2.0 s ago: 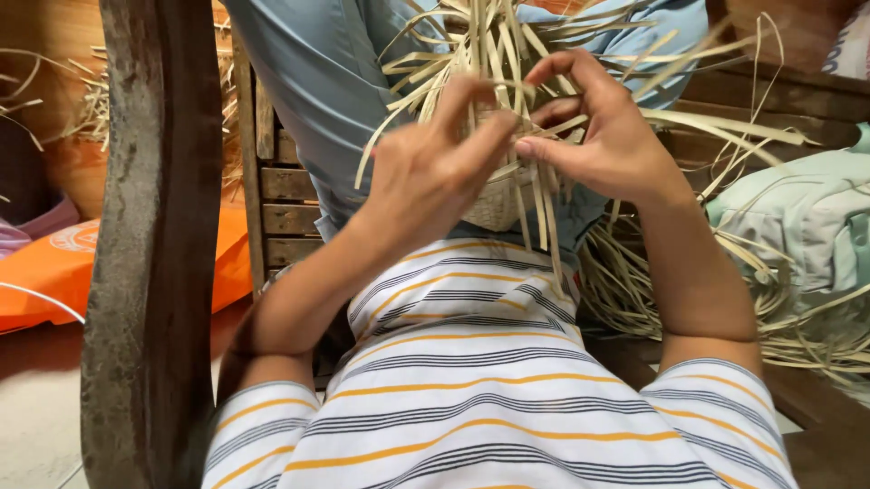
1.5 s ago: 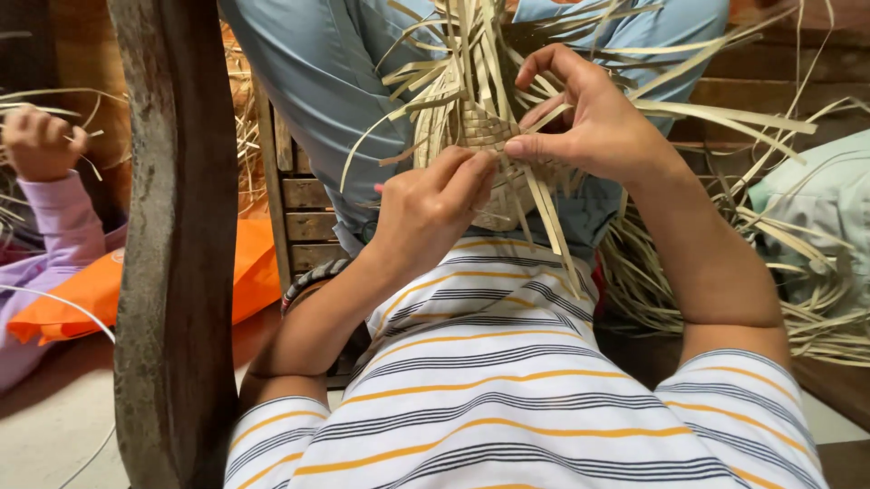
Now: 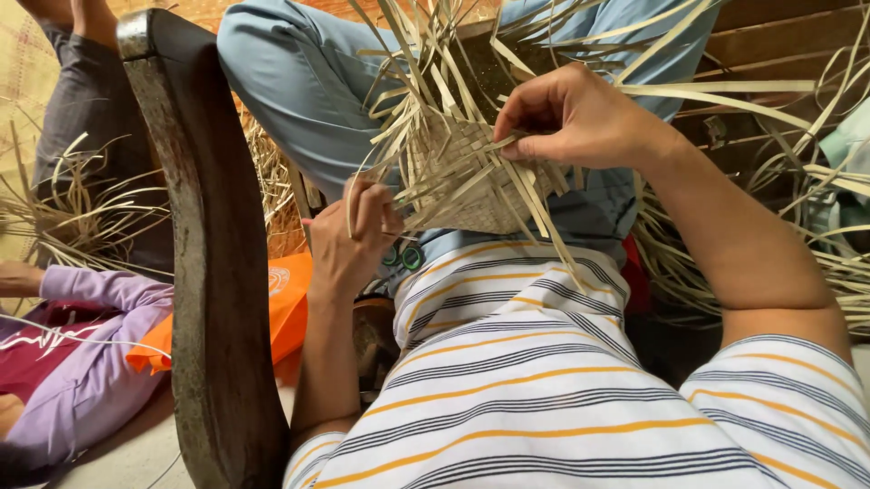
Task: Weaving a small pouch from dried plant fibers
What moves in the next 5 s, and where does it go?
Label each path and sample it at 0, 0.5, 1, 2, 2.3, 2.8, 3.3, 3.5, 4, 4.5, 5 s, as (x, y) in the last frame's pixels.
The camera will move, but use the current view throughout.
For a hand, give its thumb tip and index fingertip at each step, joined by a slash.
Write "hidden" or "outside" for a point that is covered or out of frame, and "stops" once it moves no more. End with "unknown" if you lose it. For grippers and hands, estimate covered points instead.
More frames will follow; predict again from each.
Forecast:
woven fiber pouch: (476, 166) (475, 167) (477, 164) (506, 120) (512, 104) (529, 84) (545, 82) (536, 84) (495, 113) (485, 152) (494, 159)
green and black scissors: (404, 254) (404, 254) (404, 254) (404, 254) (404, 254) (404, 254) (412, 215) (424, 212) (434, 225) hidden hidden
left hand: (382, 202)/(385, 199) (363, 215)/(349, 206) (388, 222)/(384, 216) (461, 140)/(435, 131) (420, 162)/(418, 161) (443, 156)/(441, 152) (418, 225)/(384, 211) (424, 240)/(411, 226) (460, 222)/(444, 214) (457, 171)/(434, 185) (467, 197)/(450, 205)
right hand: (502, 156)/(497, 144) (502, 161)/(491, 149) (482, 152)/(491, 104) (468, 44)/(525, 51) (489, 17)/(538, 29) (559, 1)/(590, 26) outside/(614, 27) (569, 2)/(598, 25) (485, 48)/(526, 54) (491, 153)/(478, 83) (513, 166)/(517, 141)

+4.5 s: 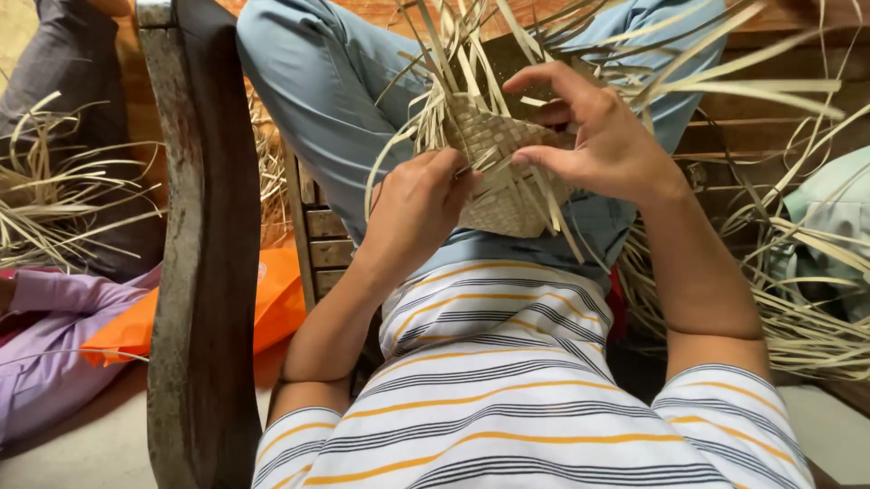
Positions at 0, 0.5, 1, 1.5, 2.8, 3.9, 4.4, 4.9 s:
woven fiber pouch: (506, 160) (512, 168) (500, 164) (496, 173) (502, 178) (511, 163) (486, 167) (517, 167)
pink-handled weaving tool: hidden hidden hidden (367, 208) (395, 208) hidden hidden (452, 143)
left hand: (476, 175)/(450, 187) (480, 202)/(462, 208) (452, 168)/(455, 132) (455, 165)/(471, 151) (483, 169)/(489, 167) (516, 181)/(495, 142) (474, 207)/(475, 198) (386, 256)/(385, 257)
right hand: (512, 162)/(510, 93) (529, 177)/(535, 154) (512, 164)/(513, 110) (519, 142)/(527, 118) (510, 172)/(516, 140) (536, 80)/(542, 77) (493, 202)/(488, 191) (590, 52)/(605, 58)

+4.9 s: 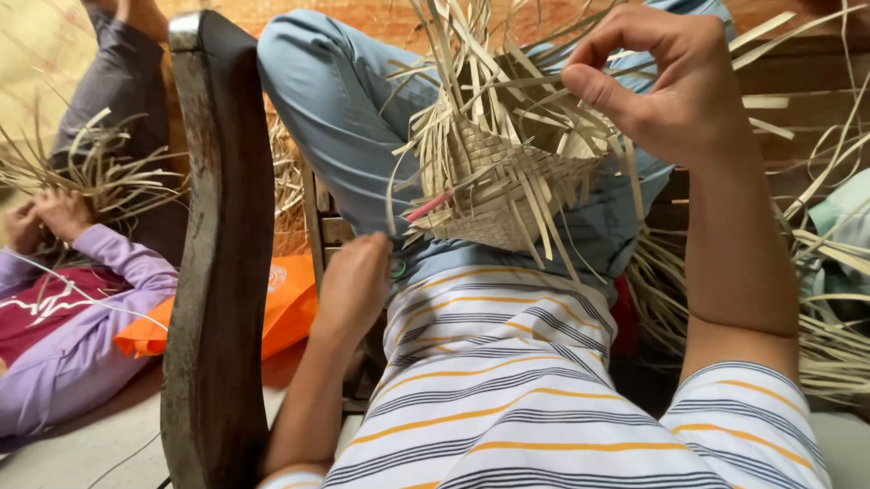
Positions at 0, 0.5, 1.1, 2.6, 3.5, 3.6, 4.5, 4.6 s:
woven fiber pouch: (503, 177) (514, 165) (514, 165) (514, 165) (514, 165) (519, 163) (486, 175) (484, 175)
green and black scissors: (398, 266) (404, 226) (403, 189) (467, 179) (398, 260) (392, 267) stops
left hand: (387, 263)/(386, 263) (382, 249)/(390, 245) (394, 242)/(396, 179) (417, 234)/(436, 180) (480, 195)/(472, 192) (495, 143)/(472, 127) (438, 182)/(477, 154) (439, 182)/(475, 153)
right hand: (562, 68)/(577, 73) (635, 77)/(619, 81) (599, 88)/(592, 93) (558, 139)/(554, 133) (648, 46)/(645, 43) (652, 60)/(658, 56) (556, 151)/(560, 153) (553, 146)/(569, 150)

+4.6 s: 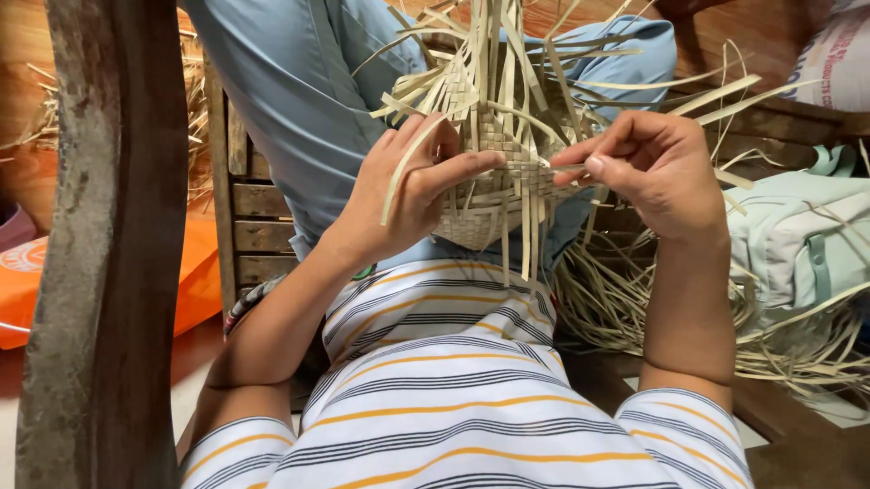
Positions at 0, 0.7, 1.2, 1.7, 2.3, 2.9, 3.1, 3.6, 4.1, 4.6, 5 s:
woven fiber pouch: (489, 174) (498, 172) (498, 174) (490, 180) (482, 189) (494, 190) (502, 186) (490, 190) (475, 185) stops
left hand: (442, 176)/(499, 152) (431, 173)/(504, 150) (434, 176)/(503, 158) (474, 192)/(473, 177) (483, 190)/(483, 172) (482, 196)/(487, 196) (507, 195)/(495, 195) (402, 223)/(409, 227) (382, 216)/(371, 222) (367, 213)/(359, 218) (367, 211)/(354, 214)
right hand: (588, 161)/(599, 167) (567, 162)/(580, 154) (557, 167)/(568, 156) (519, 180)/(531, 170) (502, 180)/(514, 158) (501, 181)/(512, 140) (506, 192)/(511, 147) (521, 188)/(536, 176) (520, 188)/(529, 171) (529, 183)/(525, 163) (527, 184)/(520, 168)

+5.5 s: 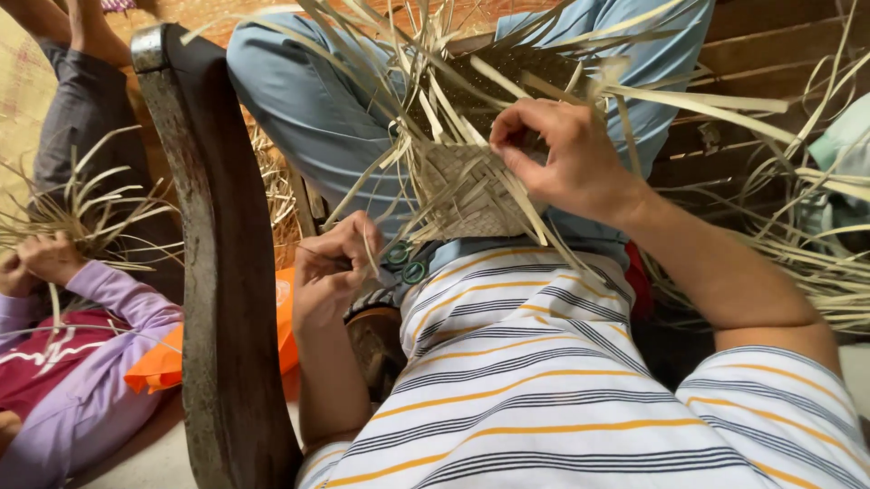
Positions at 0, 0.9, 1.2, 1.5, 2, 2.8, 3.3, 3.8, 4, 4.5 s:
woven fiber pouch: (478, 177) (477, 174) (477, 175) (484, 173) (495, 172) (474, 173) (480, 169) (478, 171) (474, 173) (465, 173)
pink-handled weaving tool: hidden (354, 247) (352, 240) (361, 222) (386, 202) (368, 190) (367, 185) (365, 180) (359, 180) (344, 180)
left hand: (365, 284)/(360, 277) (446, 191)/(459, 185) (451, 177)/(459, 173) (444, 180)/(467, 165) (462, 173)/(479, 168) (488, 171)/(480, 173) (470, 166)/(456, 159) (440, 168)/(452, 156) (439, 166)/(450, 154) (432, 173)/(440, 162)
right hand: (497, 150)/(497, 145) (501, 154)/(503, 138) (498, 157)/(504, 139) (500, 153)/(506, 135) (513, 114)/(504, 119) (493, 170)/(488, 152) (530, 132)/(543, 143) (531, 139)/(534, 144) (528, 145)/(529, 151) (515, 151)/(520, 159)

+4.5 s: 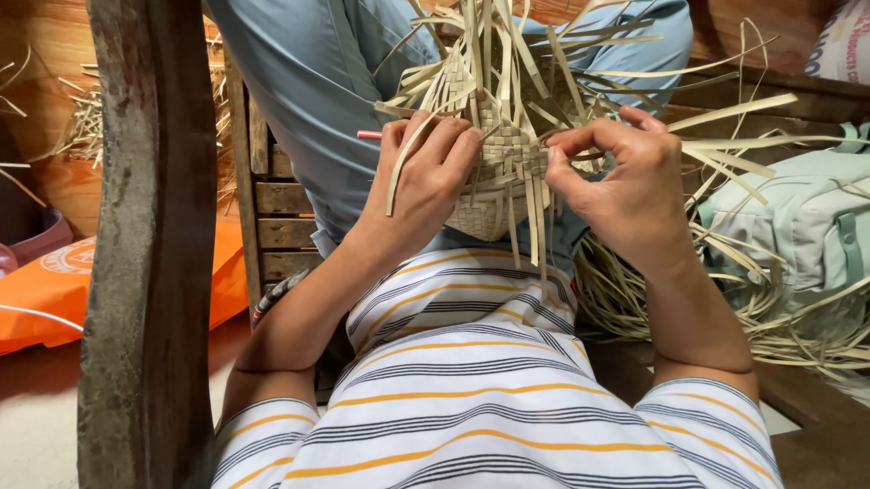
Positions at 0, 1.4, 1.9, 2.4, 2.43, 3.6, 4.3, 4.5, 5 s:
woven fiber pouch: (496, 160) (487, 167) (489, 166) (488, 169) (489, 169) (491, 173) (490, 172) (498, 169) (517, 165)
pink-handled weaving tool: (370, 134) (348, 169) (353, 189) (370, 133) (370, 133) (370, 133) (370, 133) (370, 133) (388, 135)
left hand: (458, 151)/(473, 143) (465, 149)/(484, 125) (477, 156)/(475, 143) (490, 111)/(521, 94) (493, 111)/(513, 100) (467, 127)/(489, 113) (456, 140)/(482, 126) (456, 146)/(477, 131) (481, 175)/(471, 176)
right hand: (553, 151)/(557, 160) (522, 144)/(533, 138) (515, 148)/(523, 136) (535, 141)/(536, 133) (536, 142)/(539, 135) (528, 147)/(537, 140) (504, 165)/(525, 115) (503, 165)/(508, 113) (502, 165)/(510, 114)

